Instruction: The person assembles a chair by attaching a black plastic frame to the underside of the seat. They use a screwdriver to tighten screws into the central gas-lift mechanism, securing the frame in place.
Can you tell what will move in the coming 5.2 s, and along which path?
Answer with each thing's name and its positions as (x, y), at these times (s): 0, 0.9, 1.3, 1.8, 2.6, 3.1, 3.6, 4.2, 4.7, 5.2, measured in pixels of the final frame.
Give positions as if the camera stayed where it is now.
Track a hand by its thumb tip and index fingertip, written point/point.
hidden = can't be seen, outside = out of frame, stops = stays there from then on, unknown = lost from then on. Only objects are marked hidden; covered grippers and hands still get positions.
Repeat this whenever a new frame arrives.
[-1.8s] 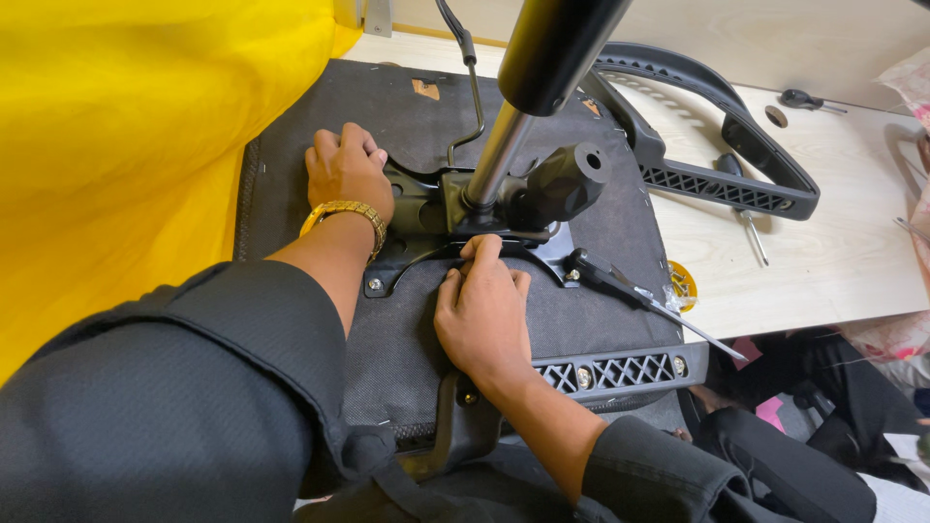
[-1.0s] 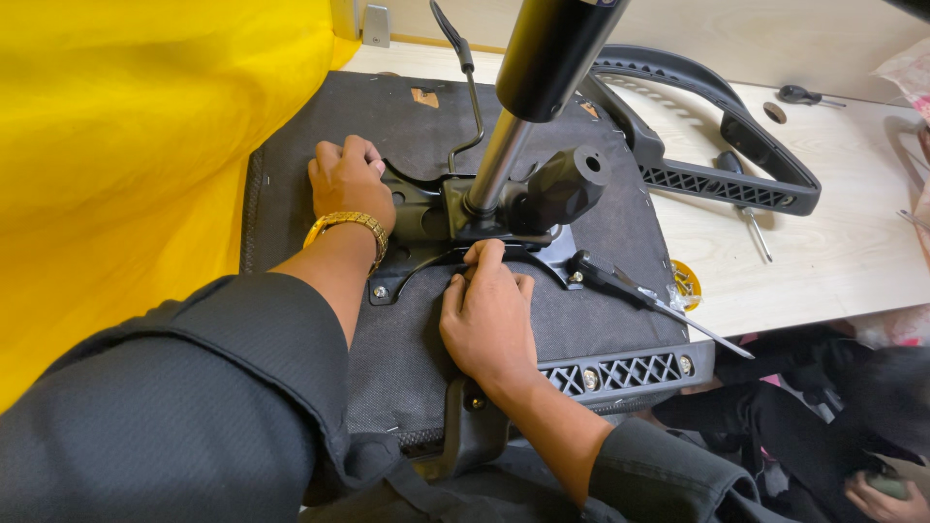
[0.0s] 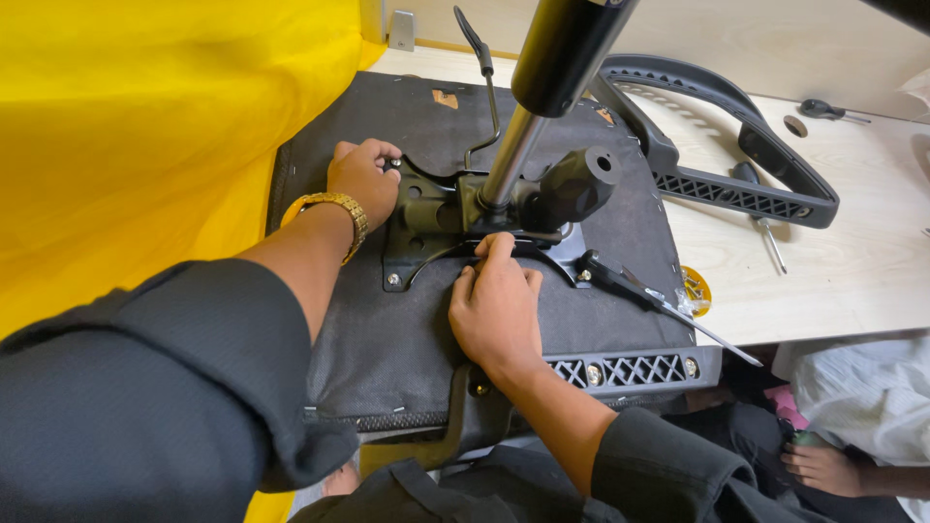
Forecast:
yellow lid holding screws: (696, 292) (696, 292) (696, 292) (696, 292) (696, 292) (696, 292) (696, 292) (660, 282) (641, 288) (621, 283)
small silver screw: (394, 163) (603, 113) (603, 113) (603, 113) (603, 113) (603, 113) (603, 113) (603, 113) hidden hidden
left hand: (393, 174)/(393, 158) (482, 230)/(463, 202) (493, 239)/(487, 214) (504, 233)/(478, 207) (494, 274)/(473, 225) (482, 271)/(460, 212) (513, 252)/(480, 232) (529, 263)/(506, 230) (521, 270)/(487, 254) (509, 275)/(477, 257)
right hand: (467, 272)/(481, 252) (516, 255)/(511, 253) (521, 255)/(511, 240) (528, 284)/(520, 224) (547, 284)/(523, 233) (561, 285)/(544, 229) (573, 281)/(550, 265) (624, 266)/(610, 266) (623, 263)/(612, 257) (610, 268)/(597, 260)

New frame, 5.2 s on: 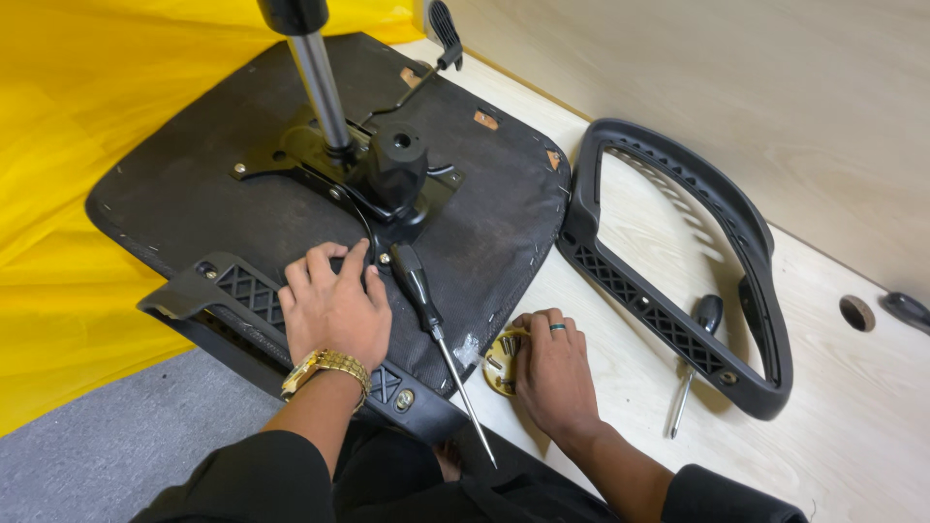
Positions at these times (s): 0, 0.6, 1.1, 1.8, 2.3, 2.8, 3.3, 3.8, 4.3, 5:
yellow lid holding screws: (507, 362) (521, 363) (528, 352) stops
small silver screw: hidden hidden hidden (541, 329) (539, 335) (543, 342) (544, 341) (551, 341) (544, 320) (485, 206)
left hand: (375, 275)/(364, 246) (379, 280)/(366, 252) (372, 276)/(356, 250) (368, 274)/(357, 246) (386, 288)/(379, 231) (382, 289)/(377, 251) (390, 285)/(381, 250) (393, 270)/(388, 262) (390, 270)/(382, 260) (388, 281)/(382, 270)
right hand: (526, 346)/(523, 331) (530, 350)/(545, 326) (557, 357)/(568, 318) (544, 349)/(550, 331) (542, 347)/(545, 335) (537, 351)/(547, 346) (541, 349)/(552, 342) (548, 346)/(556, 342) (544, 329)/(552, 328) (493, 214)/(489, 204)

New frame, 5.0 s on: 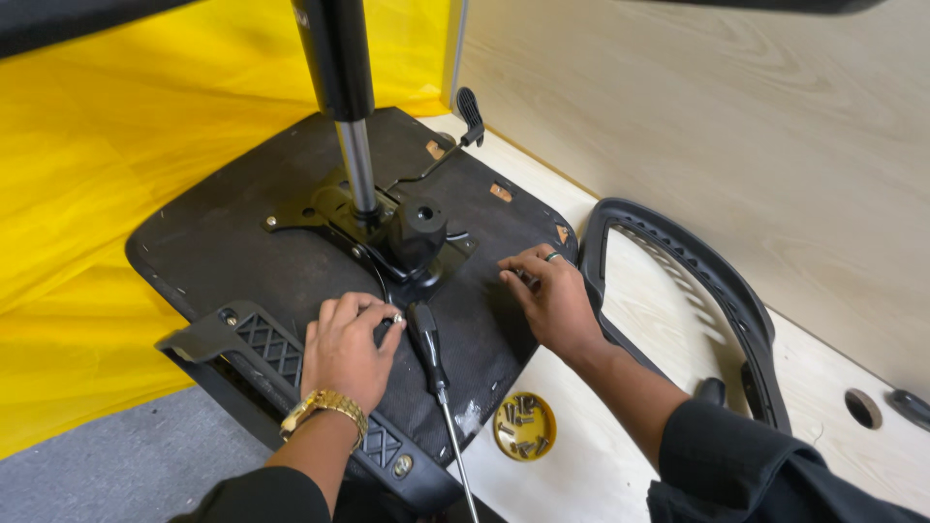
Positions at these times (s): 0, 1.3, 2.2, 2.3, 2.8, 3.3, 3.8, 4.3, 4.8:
small silver screw: (501, 269) (465, 237) stops
right hand: (508, 277)/(506, 267) (471, 243)/(467, 234) (466, 241)/(463, 232) (465, 240)/(467, 235) (464, 237)/(470, 232) (460, 240)/(473, 235) (470, 239)/(467, 234) (464, 239)/(466, 232) (462, 242)/(471, 237)

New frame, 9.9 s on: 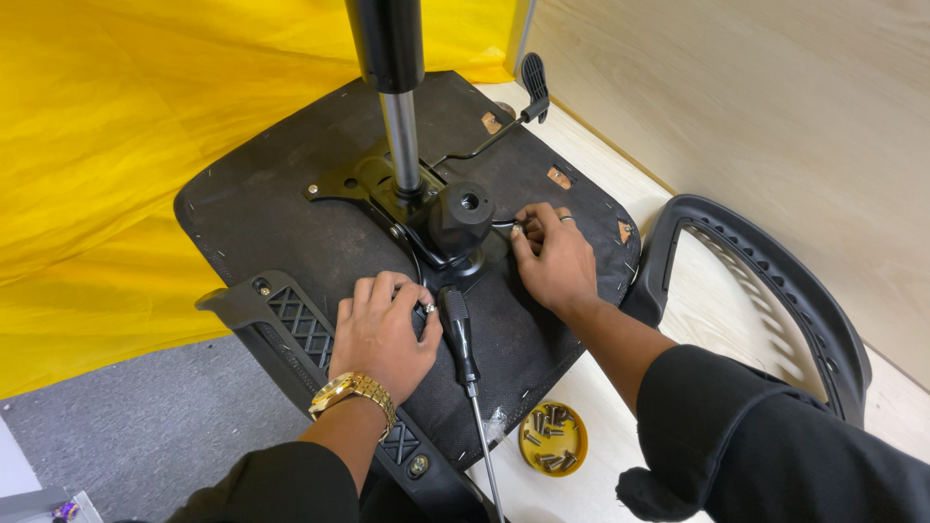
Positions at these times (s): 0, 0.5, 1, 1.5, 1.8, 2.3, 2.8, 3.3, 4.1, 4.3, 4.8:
small silver screw: (517, 225) (515, 228) (514, 229) (508, 224) (509, 203) (514, 224) (514, 229) stops

